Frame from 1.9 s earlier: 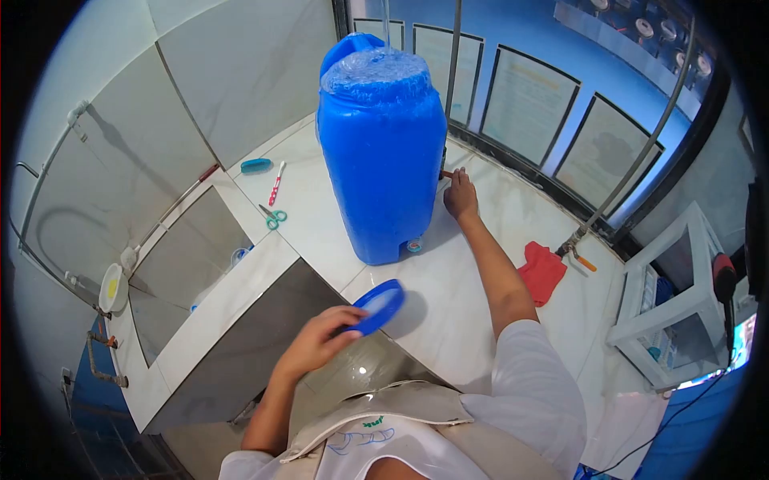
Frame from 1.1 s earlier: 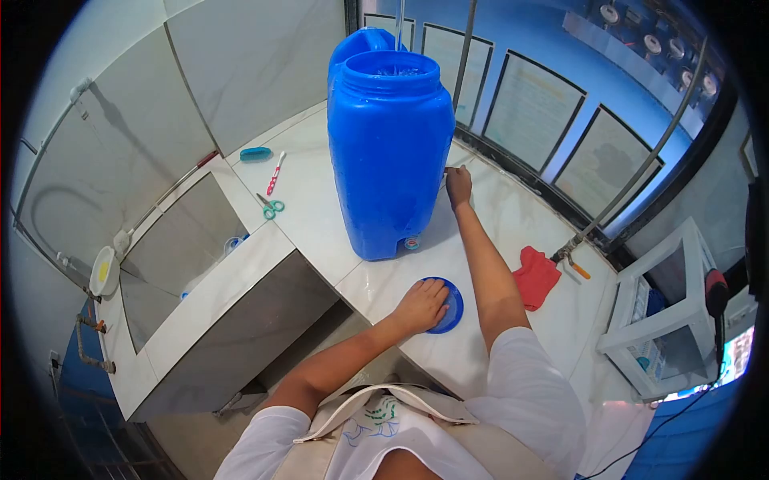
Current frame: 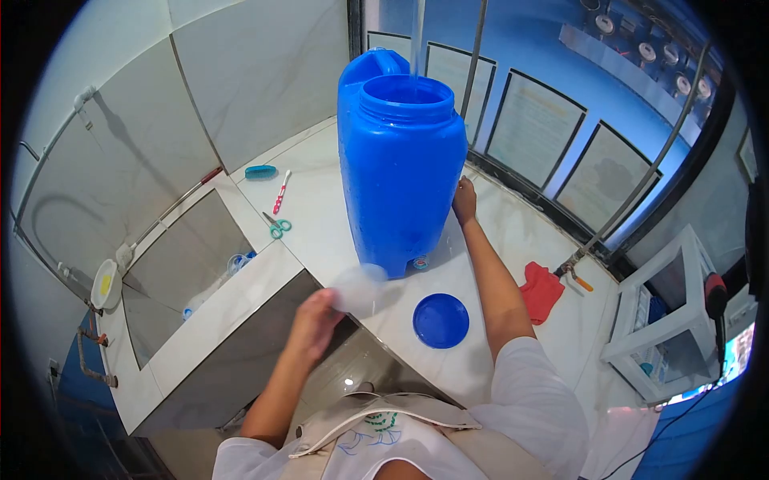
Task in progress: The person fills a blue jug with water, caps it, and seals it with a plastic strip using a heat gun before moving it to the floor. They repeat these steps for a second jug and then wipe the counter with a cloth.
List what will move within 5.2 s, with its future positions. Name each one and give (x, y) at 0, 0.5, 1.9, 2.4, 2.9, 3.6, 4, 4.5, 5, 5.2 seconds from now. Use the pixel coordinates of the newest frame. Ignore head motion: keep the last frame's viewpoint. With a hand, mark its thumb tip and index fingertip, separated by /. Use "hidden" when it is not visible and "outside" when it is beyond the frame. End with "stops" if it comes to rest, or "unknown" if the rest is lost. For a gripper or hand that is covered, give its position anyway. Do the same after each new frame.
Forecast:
blue screw cap: (441, 320) (441, 320) (505, 256) (415, 79) (395, 94) (422, 97) (415, 96) (407, 92) stops
translucent inner lid: (358, 289) (242, 217) (411, 90) hidden hidden hidden hidden hidden hidden hidden
left hand: (330, 292)/(339, 291) (220, 240)/(233, 230) (398, 61)/(398, 72) (389, 59)/(392, 47) (372, 79)/(386, 63) (390, 79)/(360, 71) (372, 77)/(376, 73) (451, 171)/(434, 119) (615, 393)/(623, 386) (619, 391)/(625, 384)
right hand: (455, 184)/(462, 177) (462, 196)/(468, 186) (494, 267)/(504, 251) (446, 64)/(444, 70) (416, 89)/(428, 88) (443, 73)/(435, 79) (435, 79)/(419, 73) (475, 158)/(477, 130) (655, 348)/(658, 344) (644, 332)/(646, 327)

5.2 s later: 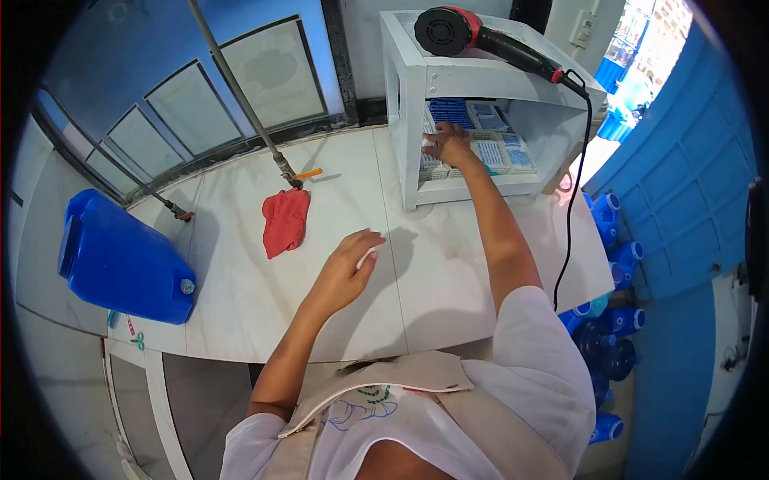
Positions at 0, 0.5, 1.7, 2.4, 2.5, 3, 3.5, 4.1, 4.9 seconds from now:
printed plastic seal strip: hidden (445, 120) (86, 283) (72, 258) (71, 261) (70, 261) stops
left hand: (375, 255)/(383, 239) (373, 220)/(377, 212) (65, 296)/(66, 287) (54, 269)/(56, 260) (53, 272)/(50, 261) (53, 277)/(56, 265) (49, 276)/(57, 268) (41, 248)/(48, 226) (32, 251)/(30, 219)
right hand: (427, 147)/(429, 140) (453, 113)/(451, 111) (100, 252)/(81, 237) (72, 226)/(66, 216) (73, 226)/(66, 214) (54, 222)/(58, 204) (56, 218)/(69, 204) (54, 204)/(66, 195) (66, 211)/(76, 177)

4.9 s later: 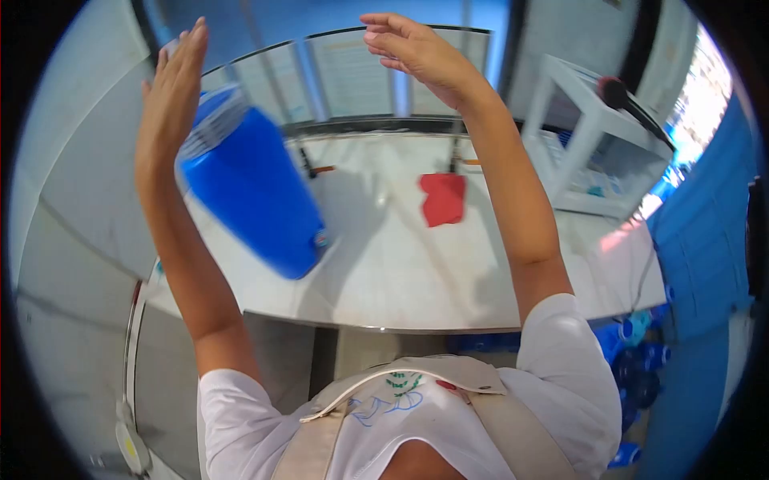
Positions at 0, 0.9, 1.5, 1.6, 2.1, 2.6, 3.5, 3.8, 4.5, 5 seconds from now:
red and black heat gun: (625, 102) (639, 83) (450, 110) (422, 110) (378, 79) (305, 14) (286, 17) (365, 33) (246, 241) (107, 84)
left hand: (205, 49)/(203, 26) (336, 88)/(326, 82) (238, 86)/(235, 86) (235, 83)/(236, 80) (222, 76)/(225, 77) (143, 166)/(162, 149) (159, 184)/(177, 156) (161, 184)/(178, 155) (118, 247)/(135, 203) (123, 218)/(145, 178)
right hand: (369, 37)/(365, 25) (641, 106)/(644, 105) (469, 168)/(443, 162) (439, 163)/(417, 164) (393, 111)/(378, 120) (305, 31)/(314, 49) (289, 44)/(308, 63) (382, 66)/(379, 87) (265, 305)/(240, 277) (108, 104)/(142, 85)

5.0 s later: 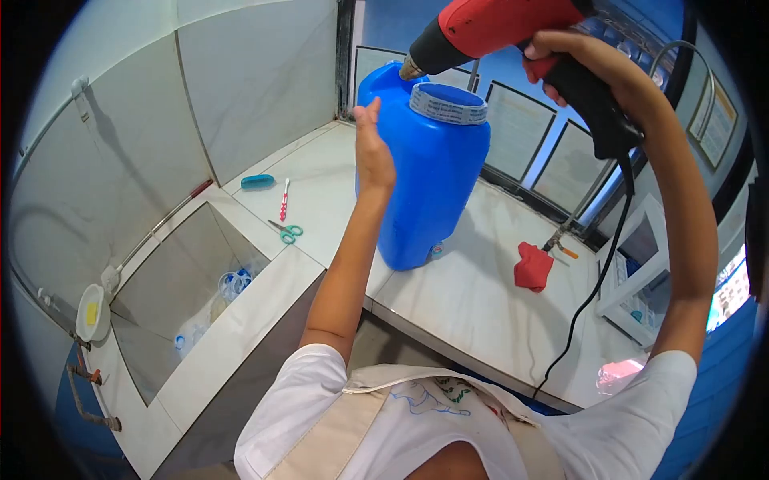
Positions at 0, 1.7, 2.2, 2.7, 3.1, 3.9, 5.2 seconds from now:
blue plastic jug: (427, 168) (427, 168) (427, 168) (427, 168) (427, 168) (420, 179) (430, 466)
blue screw cap: (449, 96) (449, 96) hidden hidden hidden (437, 97) outside
printed plastic seal strip: (448, 110) (448, 110) (448, 110) (448, 110) (448, 110) (433, 107) outside
red and black heat gun: (511, 30) (481, 257) (701, 266) (678, 229) stops
left hand: (355, 111)/(379, 98) (285, 103)/(323, 88) (503, 119)/(472, 88) (487, 119)/(472, 92) (488, 120)/(468, 90) (417, 80)/(412, 74) outside
right hand: (533, 56)/(537, 68) (472, 291)/(481, 269) (681, 288)/(684, 290) (678, 235)/(681, 233) (614, 215)/(612, 205) (468, 230)/(451, 226) outside

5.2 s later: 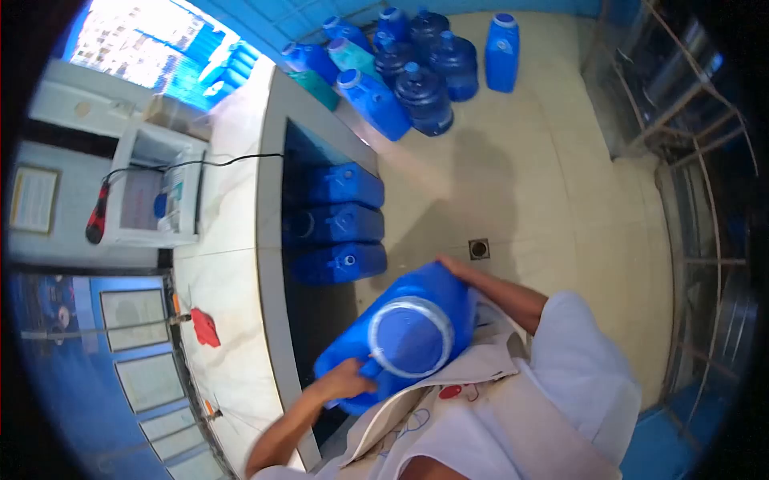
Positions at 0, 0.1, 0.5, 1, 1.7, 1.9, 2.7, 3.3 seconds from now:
blue plastic jug: (396, 336) (426, 311) (429, 281) (440, 214) (488, 80) (484, 73) stops
blue screw cap: (410, 337) (450, 335) (448, 255) (450, 183) (497, 57) stops
printed plastic seal strip: (410, 312) (451, 311) (449, 241) (451, 173) (488, 55) (487, 58) (487, 58) hidden
left hand: (376, 387)/(375, 370) (417, 361)/(415, 348) (434, 297)/(430, 303) (452, 212)/(450, 216) (480, 73)/(477, 69) (384, 47)/(386, 44) (251, 74)/(246, 74) (252, 68)/(247, 74)
right hand: (437, 260)/(434, 271) (454, 240)/(452, 244) (509, 221)/(512, 228) (566, 187)/(570, 191) (546, 120)/(545, 124) (492, 90)/(493, 95) (348, 86)/(354, 84) (351, 97)/(353, 98)

